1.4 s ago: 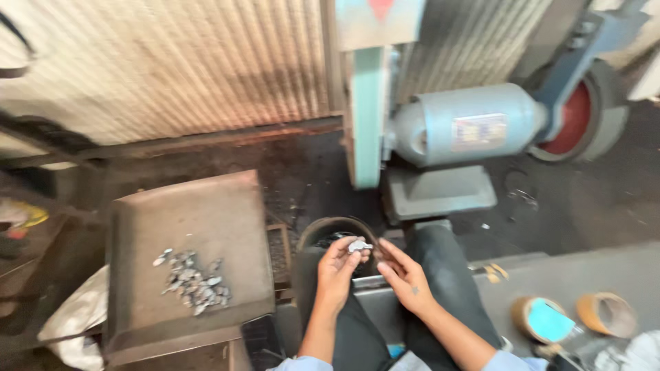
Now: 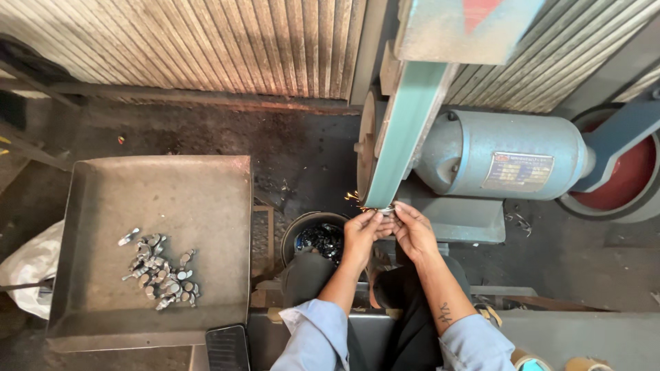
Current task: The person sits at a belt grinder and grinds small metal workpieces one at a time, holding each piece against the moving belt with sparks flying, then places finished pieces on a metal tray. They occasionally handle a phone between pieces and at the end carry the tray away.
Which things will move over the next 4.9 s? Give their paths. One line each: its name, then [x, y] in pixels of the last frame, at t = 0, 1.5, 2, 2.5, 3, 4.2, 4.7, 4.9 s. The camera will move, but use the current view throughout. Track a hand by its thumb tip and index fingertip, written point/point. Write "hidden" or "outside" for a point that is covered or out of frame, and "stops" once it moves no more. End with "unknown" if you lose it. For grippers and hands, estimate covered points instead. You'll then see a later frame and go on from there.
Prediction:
small metal workpiece: hidden [383, 273] [384, 223] [386, 213] [364, 244] hidden hidden hidden
small metal workpiece: hidden hidden hidden hidden hidden [389, 258] [383, 212] [385, 212]
left hand: [382, 207]/[390, 204] [380, 284]/[381, 272] [380, 225]/[387, 222] [381, 207]/[388, 203] [275, 240]/[272, 235] [383, 261]/[388, 254] [380, 207]/[388, 207] [381, 207]/[388, 206]
right hand: [395, 199]/[388, 191] [401, 274]/[397, 264] [399, 214]/[389, 209] [393, 194]/[383, 192] [409, 249]/[410, 234] [404, 251]/[398, 241] [392, 196]/[386, 193] [393, 195]/[387, 193]

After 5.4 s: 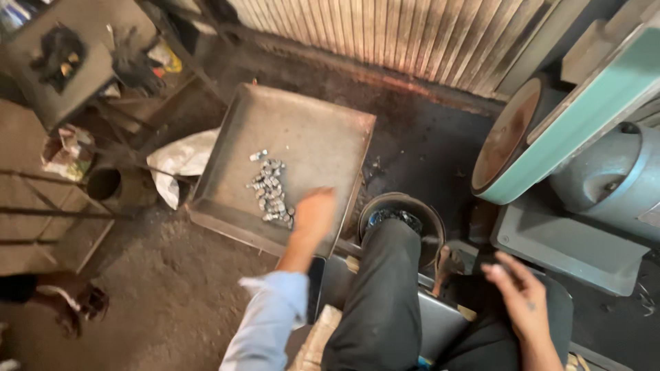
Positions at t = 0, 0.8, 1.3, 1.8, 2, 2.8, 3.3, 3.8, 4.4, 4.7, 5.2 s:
small metal workpiece: hidden [451, 270] [488, 228] [490, 211] [491, 211] hidden hidden hidden hidden hidden hidden
small metal workpiece: hidden hidden hidden hidden hidden [350, 204] [476, 263] [488, 210] [492, 211] hidden hidden
left hand: [332, 203]/[334, 197] [451, 257]/[454, 263] [480, 227]/[486, 226] [489, 206]/[496, 208] [492, 207]/[500, 209] [356, 211]/[351, 195] [468, 268]/[474, 255] [485, 206]/[493, 208] [495, 204]/[503, 209] [401, 201]/[392, 192] [332, 207]/[323, 185]
right hand: [493, 269]/[496, 252] [462, 272]/[465, 256] [508, 223]/[501, 212] [506, 200]/[499, 192] [510, 203]/[504, 195] [421, 285]/[423, 264] [498, 265]/[494, 254] [506, 203]/[502, 195] [510, 202]/[504, 196] [506, 248]/[514, 231] [424, 304]/[426, 280]

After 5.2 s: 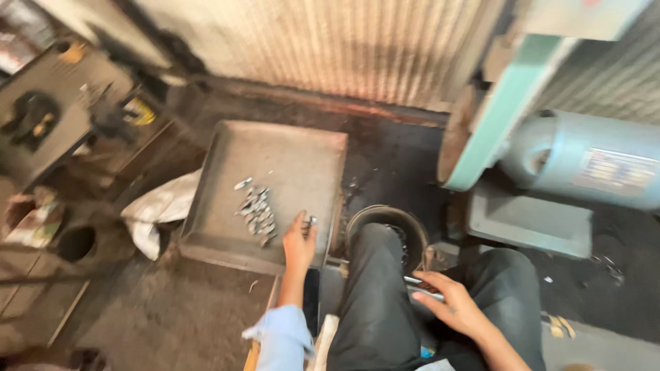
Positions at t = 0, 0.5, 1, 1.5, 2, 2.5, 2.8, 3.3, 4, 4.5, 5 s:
small metal workpiece: [308, 223] [458, 258] [462, 205] [462, 198] [453, 211] hidden hidden hidden hidden hidden hidden
small metal workpiece: hidden hidden hidden hidden hidden [303, 229] [432, 267] [456, 247] [462, 200] [466, 204] [467, 265]
left hand: [319, 222]/[308, 203] [451, 266]/[454, 252] [456, 204]/[463, 206] [458, 198]/[464, 197] [434, 210]/[424, 196] [313, 229]/[310, 220] [425, 259]/[428, 255] [445, 252]/[451, 246] [458, 200]/[464, 200] [458, 205]/[465, 206] [462, 278]/[462, 255]
right hand: [418, 298]/[416, 275] [469, 262]/[467, 245] [473, 196]/[465, 189] [470, 186]/[463, 181] [478, 215]/[486, 202] [419, 290]/[418, 266] [443, 265]/[440, 245] [472, 244]/[465, 237] [473, 185]/[467, 182] [479, 191]/[473, 186] [478, 256]/[473, 254]

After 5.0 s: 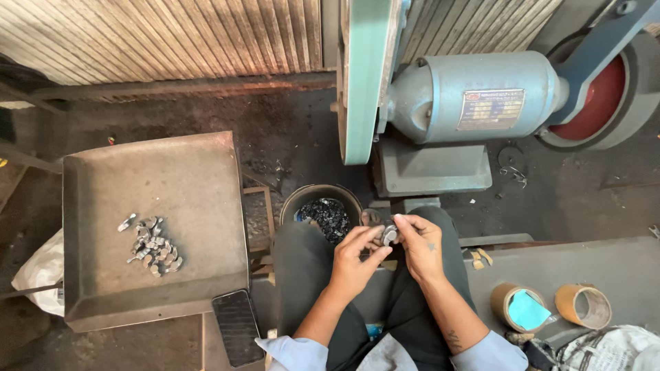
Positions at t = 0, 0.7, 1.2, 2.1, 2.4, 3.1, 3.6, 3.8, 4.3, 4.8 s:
small metal workpiece: [389, 235] [385, 213] [372, 175] [369, 171] [385, 196] [371, 241] hidden hidden hidden hidden
small metal workpiece: hidden hidden hidden hidden hidden hidden [198, 245] [241, 237] [380, 228] [372, 172]
left hand: [387, 250]/[382, 228] [378, 219]/[382, 208] [371, 174]/[375, 173] [368, 170]/[373, 170] [377, 206]/[375, 190] [353, 253]/[333, 226] [201, 253]/[198, 240] [249, 239]/[241, 226] [375, 238]/[376, 225] [369, 171]/[376, 169]
right hand: [399, 220]/[395, 219] [396, 212]/[395, 202] [376, 165]/[375, 159] [372, 162]/[370, 156] [398, 198]/[398, 183] [414, 232]/[413, 205] [362, 262]/[356, 243] [357, 269]/[351, 248] [394, 224]/[387, 212] [378, 155]/[374, 151]

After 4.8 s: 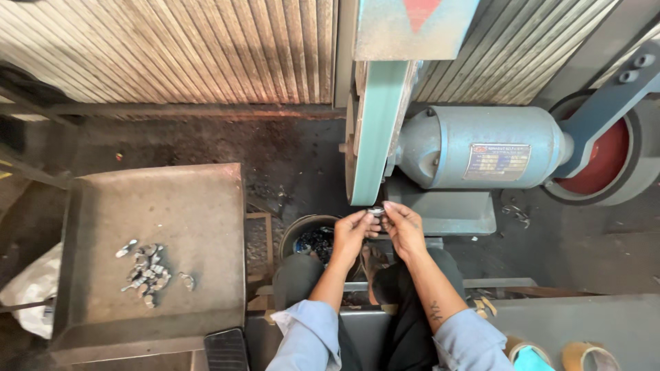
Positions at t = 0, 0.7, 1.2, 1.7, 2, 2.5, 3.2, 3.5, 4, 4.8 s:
small metal workpiece: [187, 280] [187, 280] [187, 280] [187, 280] [187, 280] [200, 272] [385, 314] [376, 306] [357, 312] [385, 299]
left hand: [373, 209]/[380, 207] [375, 208]/[381, 206] [210, 300]/[193, 292] [265, 333]/[218, 319] [223, 308]/[189, 300] [205, 266]/[200, 262] [259, 356]/[232, 341] [242, 370]/[210, 354] [243, 359]/[212, 344] [379, 307]/[376, 295]
right hand: [383, 195]/[379, 191] [381, 190]/[375, 189] [390, 275]/[386, 258] [367, 307]/[366, 283] [365, 310]/[365, 285] [365, 313]/[364, 288] [377, 288]/[368, 280] [373, 293]/[365, 279] [349, 309]/[344, 296] [395, 285]/[385, 271]

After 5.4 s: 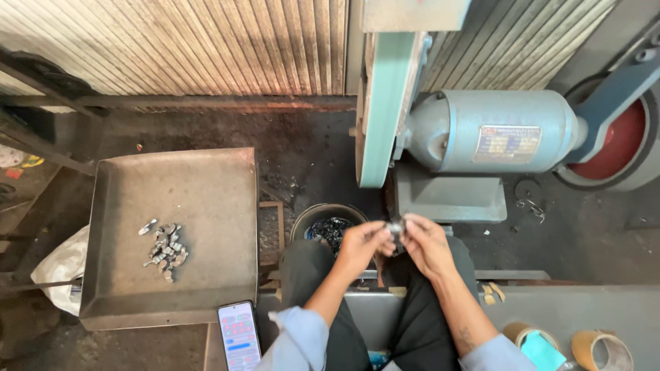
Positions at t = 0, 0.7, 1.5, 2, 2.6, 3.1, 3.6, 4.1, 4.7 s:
small metal workpiece: [395, 230] [386, 195] [388, 234] [385, 201] [383, 194] hidden hidden hidden hidden
left hand: [387, 232]/[392, 226] [381, 196]/[388, 194] [384, 241]/[386, 227] [381, 197]/[387, 198] [384, 191]/[389, 191] [264, 312]/[242, 293] [249, 329]/[224, 311] [184, 251]/[174, 241] [361, 277]/[350, 253]
right hand: [407, 217]/[400, 210] [391, 181]/[385, 176] [400, 234]/[396, 224] [391, 194]/[387, 191] [387, 184]/[384, 181] [388, 257]/[389, 237] [368, 281]/[369, 256] [364, 286]/[366, 263] [370, 260]/[359, 247]

